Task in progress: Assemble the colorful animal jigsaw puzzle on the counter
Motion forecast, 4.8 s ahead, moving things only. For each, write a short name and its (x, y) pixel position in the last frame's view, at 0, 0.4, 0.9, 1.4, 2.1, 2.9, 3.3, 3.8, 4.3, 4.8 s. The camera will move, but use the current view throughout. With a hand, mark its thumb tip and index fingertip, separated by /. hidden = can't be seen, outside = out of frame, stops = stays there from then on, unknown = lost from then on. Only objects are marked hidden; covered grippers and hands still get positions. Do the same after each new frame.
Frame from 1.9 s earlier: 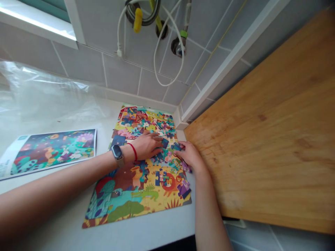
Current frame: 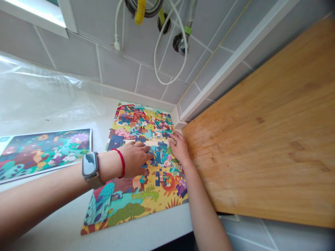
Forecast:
teal jigsaw piece: hidden hidden hidden hidden hidden hidden (158, 136) (160, 139) (170, 137) (164, 136)
left hand: (145, 173)/(152, 160) (145, 172)/(151, 159) (146, 172)/(151, 160) (148, 134)/(151, 128) unknown
right hand: (170, 140)/(168, 135) (168, 138)/(171, 131) (174, 137)/(177, 130) (158, 145)/(158, 134) (152, 145)/(149, 142) (152, 145)/(148, 143) (158, 140)/(157, 141) (164, 137)/(161, 132) (173, 132)/(170, 132) (168, 135)/(165, 134)

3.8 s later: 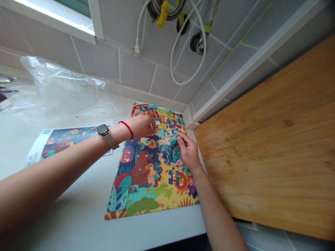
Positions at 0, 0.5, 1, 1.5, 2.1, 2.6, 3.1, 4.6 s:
teal jigsaw piece: (174, 138) (183, 137) (178, 136) (173, 143) (189, 136) (190, 136) (178, 147) hidden
left hand: (154, 132)/(153, 130) (155, 139)/(155, 132) (162, 160)/(167, 148) (166, 154)/(170, 143) (172, 165)/(181, 157) (170, 159)/(174, 148) (169, 155)/(171, 147) (168, 158)/(176, 149)
right hand: (178, 137)/(174, 132) (187, 132)/(183, 132) (183, 135)/(178, 133) (172, 146)/(172, 141) (191, 131)/(190, 130) (190, 132)/(189, 130) (179, 145)/(179, 142) (178, 155)/(179, 150)

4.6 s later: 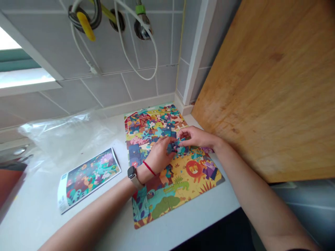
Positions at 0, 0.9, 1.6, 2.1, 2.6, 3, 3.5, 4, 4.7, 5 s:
blue and white patterned jigsaw piece: (179, 143) (177, 144) (176, 131) (175, 135) (176, 136) (179, 127) (173, 133) (172, 138) (184, 121) (184, 122)
left hand: (173, 153)/(176, 142) (162, 135)/(162, 125) (133, 132)/(136, 122) (163, 139)/(161, 132) (170, 142)/(169, 139) (145, 139)/(152, 131) (142, 137)/(149, 129) (165, 141)/(165, 136) (164, 141)/(165, 131) (162, 137)/(162, 128)
right hand: (178, 147)/(179, 141) (174, 153)/(174, 147) (171, 134)/(171, 130) (172, 141)/(167, 133) (174, 141)/(168, 134) (180, 127)/(176, 120) (175, 142)/(169, 132) (172, 135)/(168, 131) (184, 120)/(186, 113) (184, 121)/(185, 115)

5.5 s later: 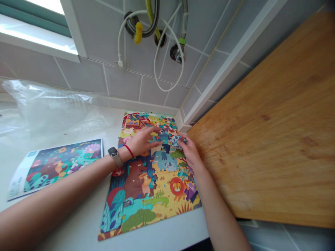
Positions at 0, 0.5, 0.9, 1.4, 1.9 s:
blue and white patterned jigsaw piece: (176, 141) (173, 145) (174, 142) (178, 141) (163, 160)
left hand: (161, 142)/(161, 132) (166, 152)/(168, 139) (157, 147)/(160, 136) (154, 145)/(160, 135) (161, 144)/(161, 126)
right hand: (176, 141)/(177, 134) (175, 139)/(167, 137) (172, 141)/(173, 133) (179, 138)/(178, 133) (163, 159)/(160, 151)

